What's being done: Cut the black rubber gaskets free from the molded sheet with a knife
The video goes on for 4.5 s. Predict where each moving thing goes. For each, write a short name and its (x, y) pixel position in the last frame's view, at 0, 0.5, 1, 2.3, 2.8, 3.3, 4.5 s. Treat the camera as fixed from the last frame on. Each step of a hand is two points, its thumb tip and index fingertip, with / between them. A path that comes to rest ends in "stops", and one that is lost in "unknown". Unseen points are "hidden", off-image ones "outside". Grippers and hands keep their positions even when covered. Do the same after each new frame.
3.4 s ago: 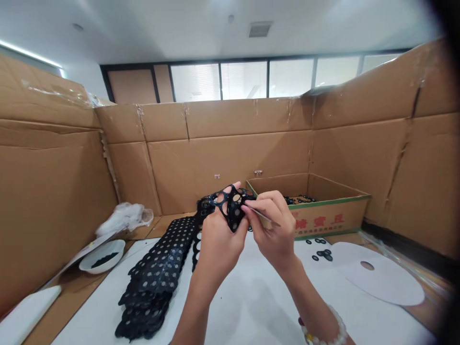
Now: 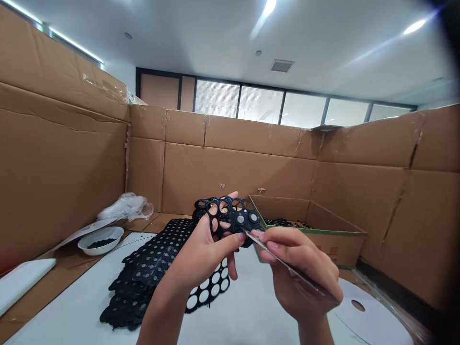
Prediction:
metal craft knife: (282, 262) (267, 264) (270, 259) (324, 237) hidden hidden (269, 311)
black rubber sheet, mostly cut out: (226, 217) (236, 213) (236, 221) (258, 225) (285, 253) (200, 208) (226, 231)
left hand: (251, 233)/(231, 190) (241, 235)/(251, 219) (239, 240)/(253, 228) (261, 253)/(277, 230) (274, 261)/(281, 242) (217, 206)/(209, 202) (241, 249)/(243, 220)
right hand: (264, 246)/(263, 254) (257, 240)/(254, 238) (261, 235)/(254, 228) (295, 225)/(290, 220) unknown

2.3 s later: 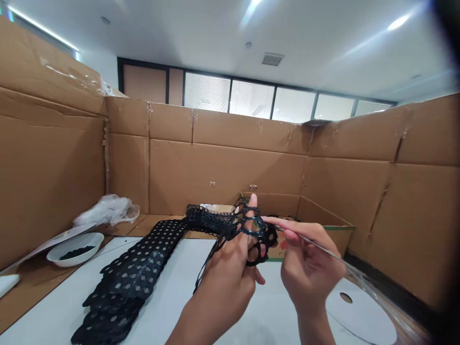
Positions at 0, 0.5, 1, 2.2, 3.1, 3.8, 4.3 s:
metal craft knife: (316, 245) hidden hidden outside (257, 272) (317, 236) (348, 218)
black rubber sheet, mostly cut out: (246, 230) (273, 266) (175, 217) (203, 247) (220, 224) (212, 251) (191, 228)
left hand: (250, 261)/(266, 235) (261, 277)/(270, 251) (196, 215)/(188, 209) (220, 270)/(224, 231) (234, 242)/(244, 224) (228, 269)/(237, 263) (204, 240)/(206, 213)

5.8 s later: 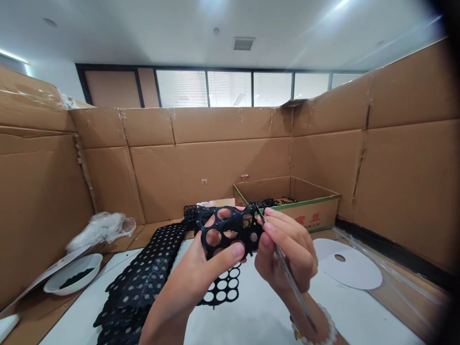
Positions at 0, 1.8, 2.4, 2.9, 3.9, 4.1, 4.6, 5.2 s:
metal craft knife: (284, 265) (260, 244) (295, 198) (279, 218) (238, 269) (235, 265) (233, 252) (239, 243)
black rubber sheet, mostly cut out: (229, 232) (212, 215) (213, 210) (170, 206) (198, 212) (202, 210) (208, 206) (208, 205)
left hand: (239, 234)/(234, 212) (237, 221)/(224, 203) (226, 210)/(212, 188) (195, 203)/(170, 185) (209, 216)/(202, 192) (213, 217)/(206, 192) (217, 215)/(215, 188) (222, 213)/(209, 184)
right hand: (265, 232)/(267, 227) (242, 216)/(238, 218) (274, 189)/(273, 194) unknown

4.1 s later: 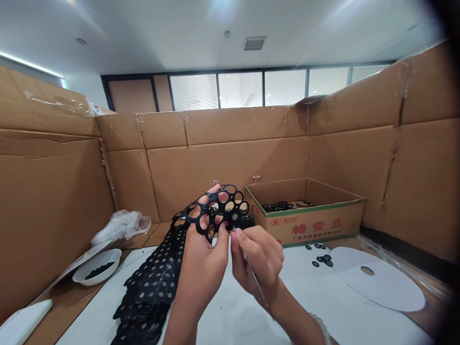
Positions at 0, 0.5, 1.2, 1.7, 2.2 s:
metal craft knife: (252, 270) (248, 255) (255, 247) (301, 197) (305, 193)
black rubber sheet, mostly cut out: (216, 211) (222, 207) (222, 206) (225, 208) (180, 207)
left hand: (227, 218)/(220, 193) (231, 216)/(229, 188) (236, 214)/(223, 184) (240, 218)/(227, 187) (200, 216)/(180, 187)
right hand: (234, 236)/(231, 238) (239, 226)/(236, 227) (241, 215)/(241, 218) (278, 189)/(280, 197) (303, 185)/(303, 193)

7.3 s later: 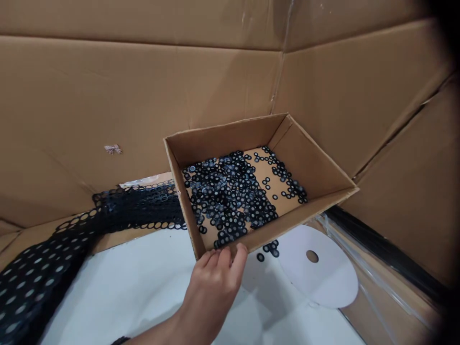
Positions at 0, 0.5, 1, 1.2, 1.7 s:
metal craft knife: hidden hidden (253, 329) (252, 303) hidden
left hand: (223, 262)/(241, 249) (234, 268)/(245, 255) (225, 271)/(243, 254) (225, 271)/(244, 255) (231, 279)/(245, 261)

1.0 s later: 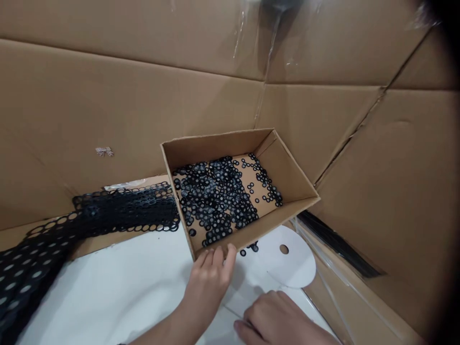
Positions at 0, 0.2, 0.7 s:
metal craft knife: (236, 314) (235, 295) hidden
right hand: (241, 316)/(252, 330) (255, 336)/(246, 306) (230, 225)/(205, 214)

